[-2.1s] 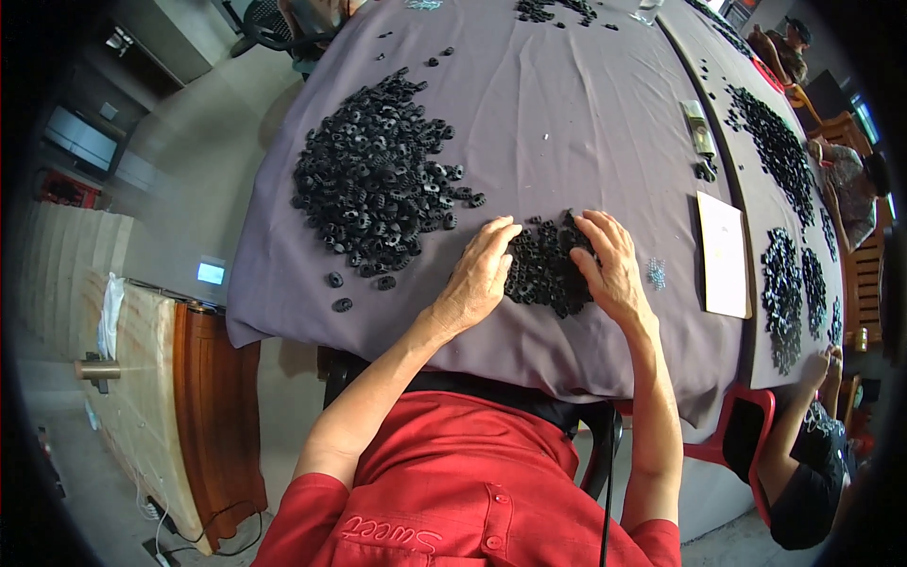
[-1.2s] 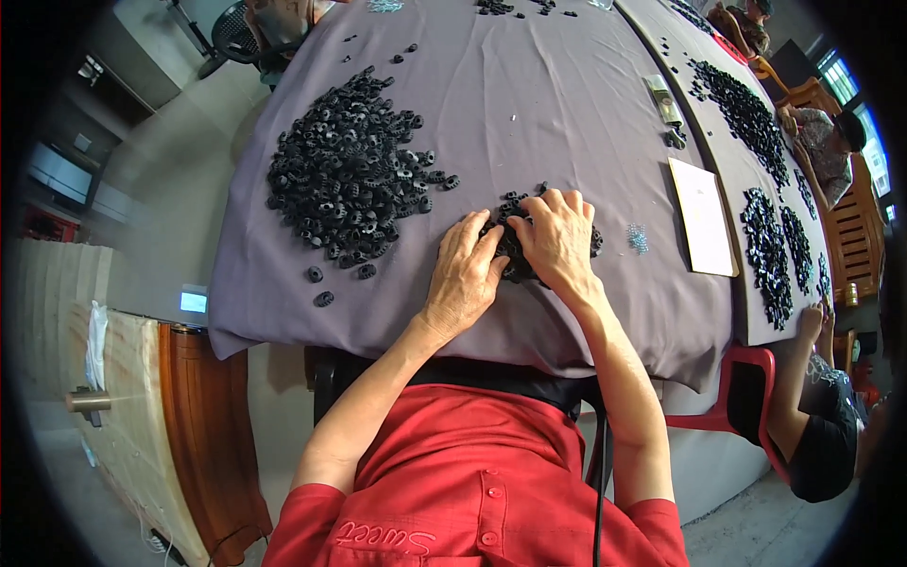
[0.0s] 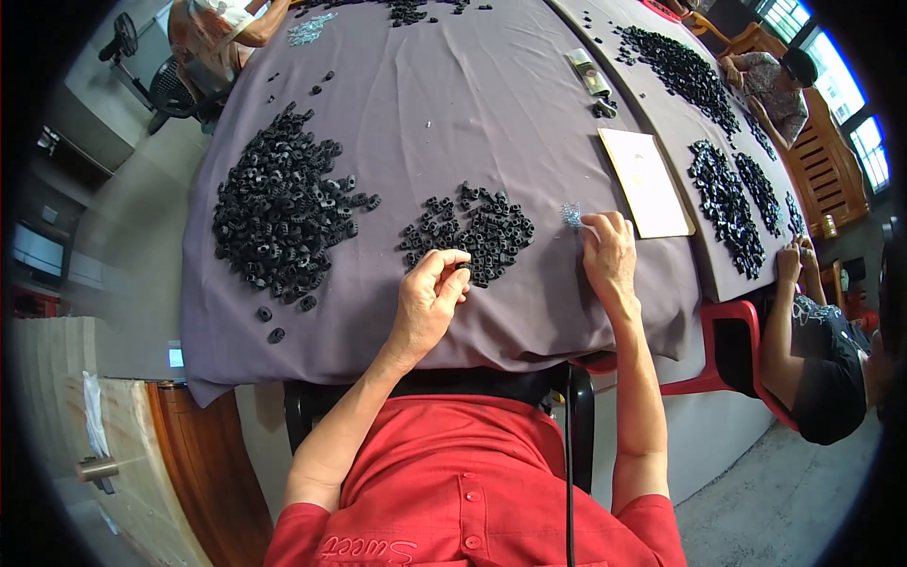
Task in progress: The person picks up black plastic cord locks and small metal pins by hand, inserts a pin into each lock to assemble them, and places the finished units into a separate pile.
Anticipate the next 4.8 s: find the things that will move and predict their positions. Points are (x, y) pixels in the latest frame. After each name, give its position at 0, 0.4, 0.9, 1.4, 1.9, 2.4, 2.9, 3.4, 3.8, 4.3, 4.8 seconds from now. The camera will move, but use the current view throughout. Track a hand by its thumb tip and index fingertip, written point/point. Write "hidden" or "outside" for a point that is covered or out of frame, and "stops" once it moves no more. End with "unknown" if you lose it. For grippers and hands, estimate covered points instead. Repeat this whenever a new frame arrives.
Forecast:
black plastic cord lock: (466, 264) (464, 263) (455, 256) (454, 257) (467, 269) (465, 317) (459, 335) (437, 290) (433, 287) (449, 289) (450, 290)
left hand: (465, 273)/(469, 259) (464, 270)/(465, 259) (455, 265)/(454, 246) (453, 263)/(450, 240) (469, 281)/(468, 259) (465, 324)/(468, 312) (457, 341)/(459, 330) (437, 298)/(435, 286) (434, 294)/(434, 280) (440, 291)/(446, 276) (440, 291)/(445, 279)
right hand: (588, 231)/(586, 221) (572, 241)/(563, 228) (582, 209)/(574, 199) (490, 273)/(484, 266) (486, 273)/(476, 259) (481, 318)/(481, 312) (462, 338)/(478, 331) (471, 278)/(470, 264) (471, 277)/(467, 267) (464, 284)/(455, 282) (463, 295)/(465, 293)

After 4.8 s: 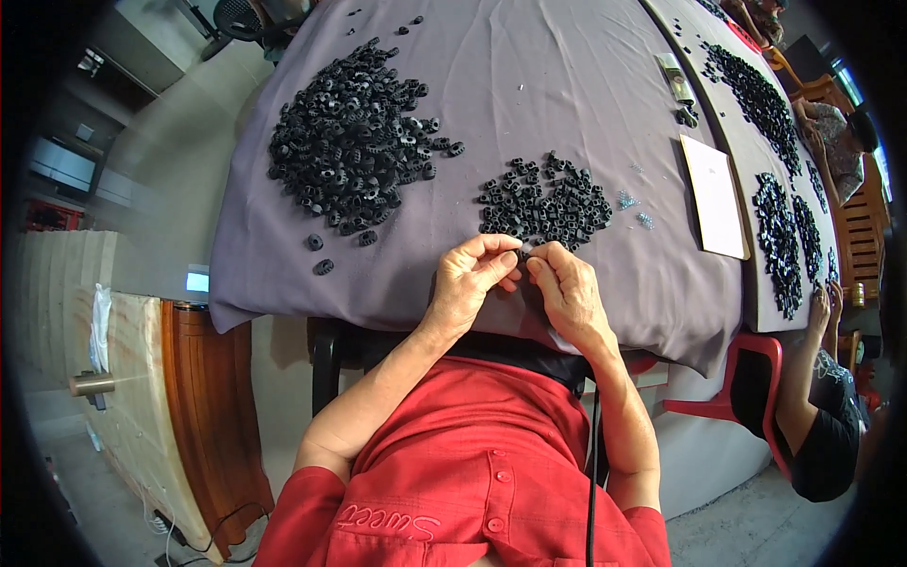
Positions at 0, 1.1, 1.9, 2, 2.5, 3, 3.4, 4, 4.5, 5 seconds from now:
black plastic cord lock: (522, 255) (514, 252) (516, 256) (516, 252) (515, 252) (517, 258) (513, 257) (525, 261) (425, 248) (285, 307)
left hand: (512, 254)/(517, 243) (506, 250)/(511, 237) (511, 254)/(513, 237) (509, 253)/(512, 235) (504, 247)/(507, 236) (511, 259)/(514, 243) (499, 241)/(497, 221) (527, 261)/(528, 242) (417, 243)/(429, 236) (278, 306)/(282, 302)
right hand: (535, 263)/(536, 262) (526, 262)/(524, 268) (527, 264)/(526, 267) (527, 263)/(526, 266) (525, 258)/(524, 271) (530, 260)/(529, 268) (516, 274)/(527, 258) (517, 283)/(523, 259) (519, 276)/(518, 251) (527, 269)/(521, 253)

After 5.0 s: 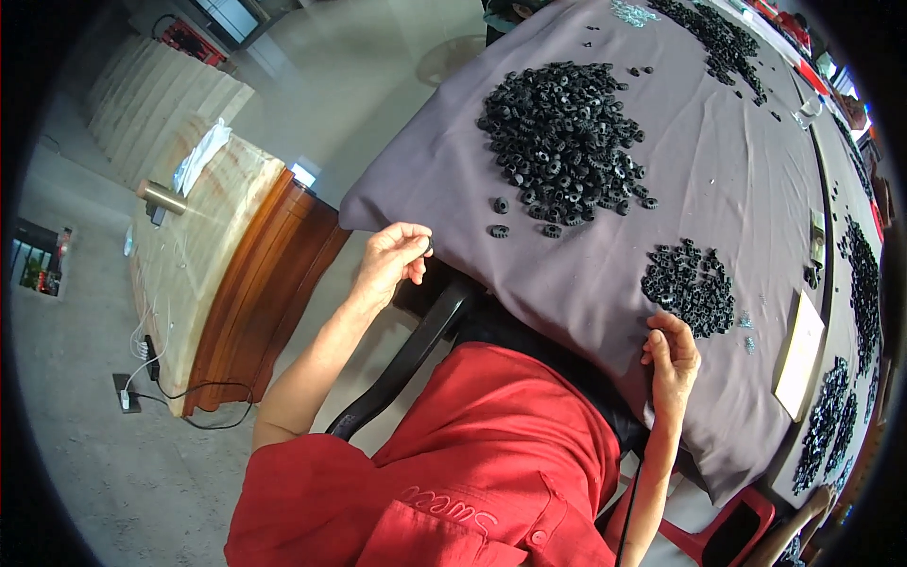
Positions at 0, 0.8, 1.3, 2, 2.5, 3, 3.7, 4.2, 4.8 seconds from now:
large pile of black cord locks: (561, 139) (561, 139) (570, 136) (572, 131) (577, 134) (585, 125) (591, 127) (600, 121) (609, 106)
left hand: (424, 237)/(428, 236) (498, 222)/(493, 188) (543, 160)/(517, 100) (594, 158)/(584, 105) (636, 147)/(629, 106) (672, 136)/(665, 103) (533, 206)/(528, 157) (551, 210)/(553, 152) (609, 146)/(606, 113)
right hand: (653, 331)/(655, 316) (644, 335)/(648, 319) (579, 227)/(632, 170) (590, 189)/(634, 154) (615, 171)/(654, 148) (655, 164)/(686, 147) (667, 172)/(683, 141) (637, 191)/(656, 156) (607, 175)/(626, 143)

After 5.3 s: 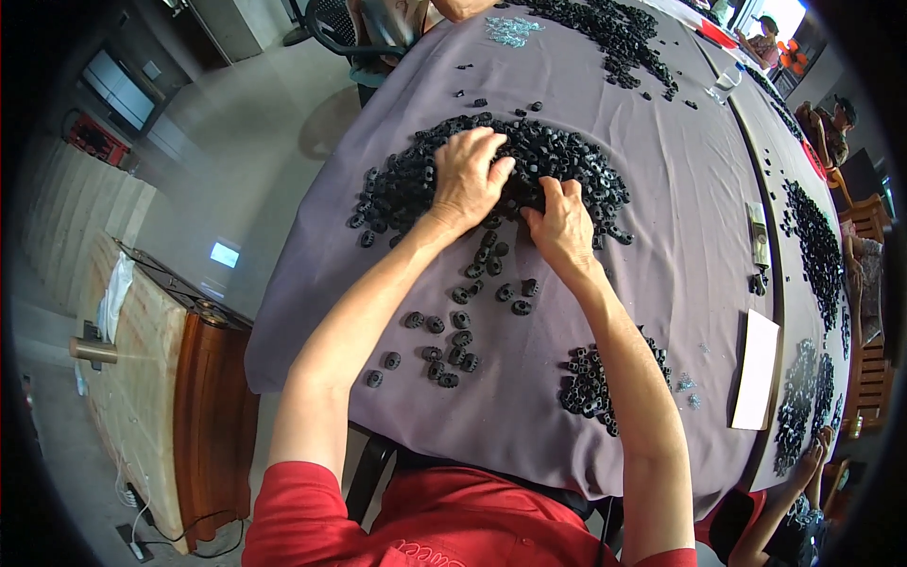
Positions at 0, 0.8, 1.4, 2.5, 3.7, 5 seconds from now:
large pile of black cord locks: (499, 177) (509, 184) (505, 191) (512, 182) (521, 182) (534, 204)
small pile of black plastic parts: (595, 383) (595, 383) (595, 383) (595, 383) (595, 383) (628, 382)
left hand: (509, 161)/(501, 137) (467, 178)/(444, 154) (404, 389)/(404, 308) (472, 212)/(452, 161) (455, 188)/(444, 155) (562, 407)/(579, 394)
right hand: (528, 213)/(544, 182) (473, 267)/(496, 223) (430, 397)/(417, 344) (589, 285)/(625, 208) (652, 368)/(654, 357) (607, 418)/(630, 391)

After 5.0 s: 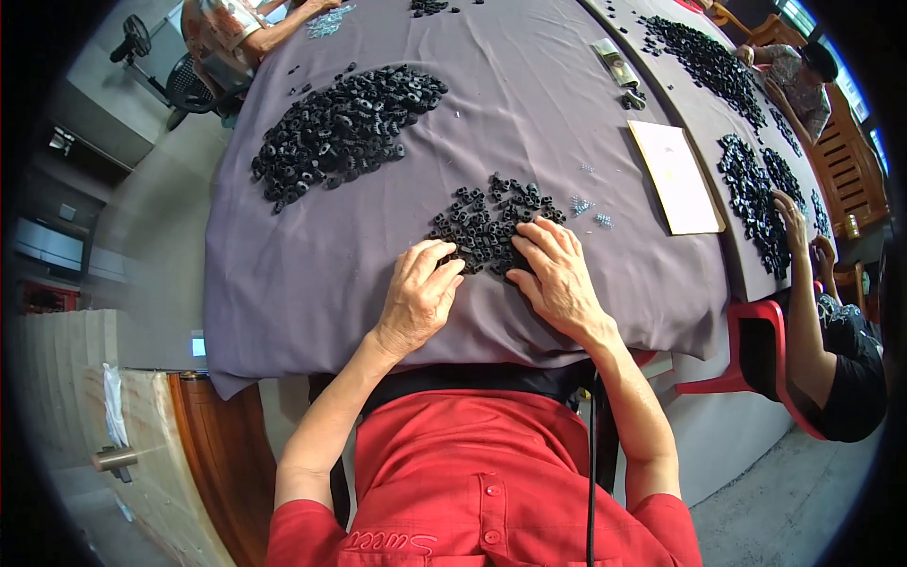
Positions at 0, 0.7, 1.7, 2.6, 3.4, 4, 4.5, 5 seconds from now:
black plastic cord lock: hidden hidden (491, 283) (484, 270) (491, 271) (503, 286) (503, 294) (437, 270)
left hand: (455, 282)/(460, 260) (496, 291)/(498, 269) (486, 284)/(491, 277) (475, 272)/(482, 263) (480, 270)/(489, 263) (498, 282)/(504, 278) (495, 291)/(507, 286) (421, 264)/(431, 259)
right hand: (512, 275)/(518, 238) (530, 214)/(532, 207) (540, 287)/(535, 276) (609, 217)/(608, 211) (514, 285)/(513, 276) (512, 297)/(516, 287) (501, 302)/(512, 287) (504, 273)/(506, 264)

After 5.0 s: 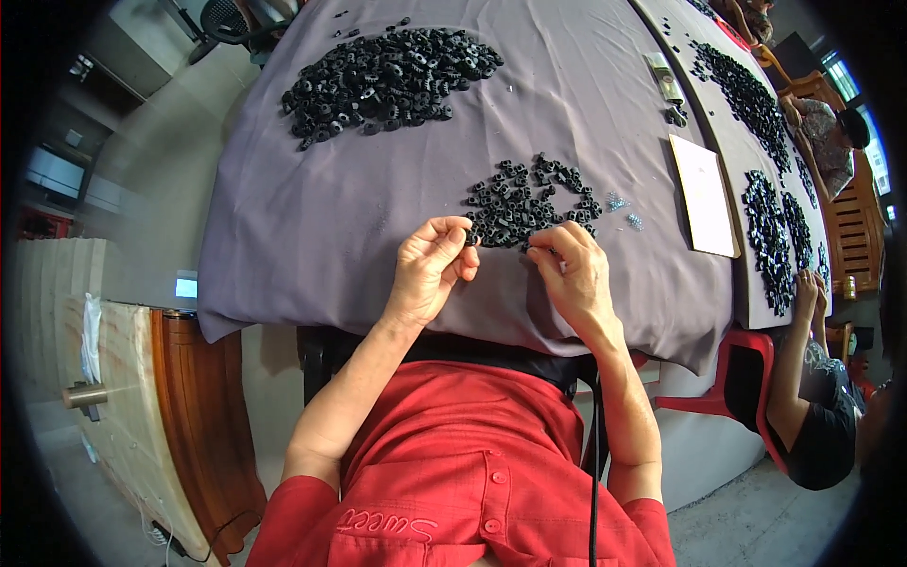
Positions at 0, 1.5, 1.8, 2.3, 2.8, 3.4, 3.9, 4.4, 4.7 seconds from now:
black plastic cord lock: (471, 237) (493, 247) (494, 248) (493, 255) (488, 266) (492, 277) (489, 270) (469, 262) hidden
left hand: (456, 228)/(466, 224) (479, 242)/(480, 236) (480, 243)/(482, 239) (482, 246)/(482, 245) (482, 252)/(483, 247) (489, 257)/(489, 236) (484, 255)/(487, 239) (460, 237)/(469, 243) (381, 241)/(376, 239)
right hand: (536, 252)/(540, 244) (511, 252)/(510, 246) (503, 256)/(506, 249) (501, 259)/(506, 260) (494, 266)/(498, 265) (478, 297)/(484, 258) (478, 288)/(486, 257) (516, 271)/(526, 240) (553, 241)/(548, 235)

